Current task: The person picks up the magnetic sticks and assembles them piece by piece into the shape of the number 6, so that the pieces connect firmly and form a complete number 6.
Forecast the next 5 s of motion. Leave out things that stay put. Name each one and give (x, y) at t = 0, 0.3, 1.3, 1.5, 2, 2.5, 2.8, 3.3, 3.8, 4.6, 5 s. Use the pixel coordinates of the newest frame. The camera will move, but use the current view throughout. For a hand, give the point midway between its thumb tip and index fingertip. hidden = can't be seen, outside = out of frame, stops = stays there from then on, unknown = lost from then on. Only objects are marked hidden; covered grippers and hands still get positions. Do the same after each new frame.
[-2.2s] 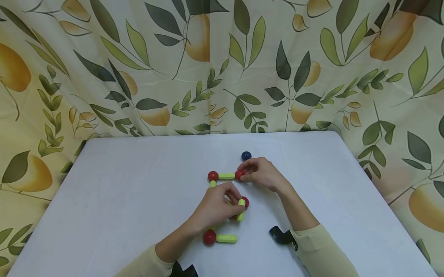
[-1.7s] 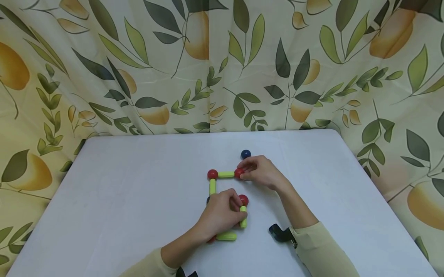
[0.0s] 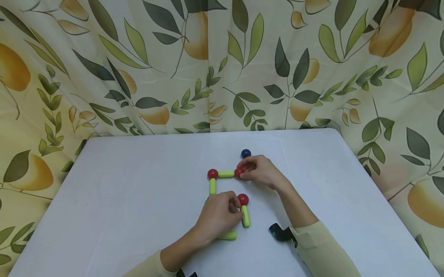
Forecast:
left hand: (248, 211) (241, 199) (222, 172) stops
right hand: (247, 171) (247, 172) (246, 173) (247, 173) (246, 173) (246, 173) (246, 172) (251, 165) (255, 152) (252, 153) (253, 155)

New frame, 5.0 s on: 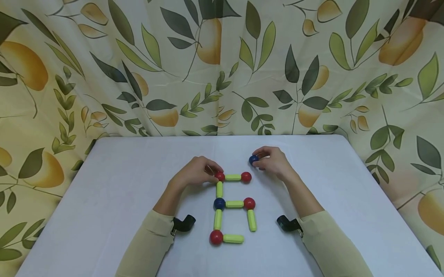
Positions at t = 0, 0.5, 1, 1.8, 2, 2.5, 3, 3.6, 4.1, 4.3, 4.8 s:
blue magnetic ball: (254, 160) (256, 164) (259, 172) (262, 192) (262, 199) (261, 207) (259, 221) (256, 234) (252, 237) stops
right hand: (261, 159) (264, 162) (267, 170) (268, 191) (268, 197) (267, 207) (265, 222) (261, 235) (258, 240) (257, 241) (254, 241)

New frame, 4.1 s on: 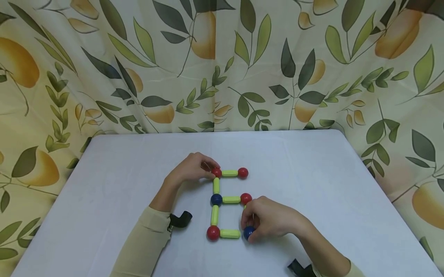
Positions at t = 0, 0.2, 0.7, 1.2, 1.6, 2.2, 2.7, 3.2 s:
right hand: (254, 235) (253, 236) (250, 236) (252, 231) (254, 204) (251, 200) (251, 199) unknown

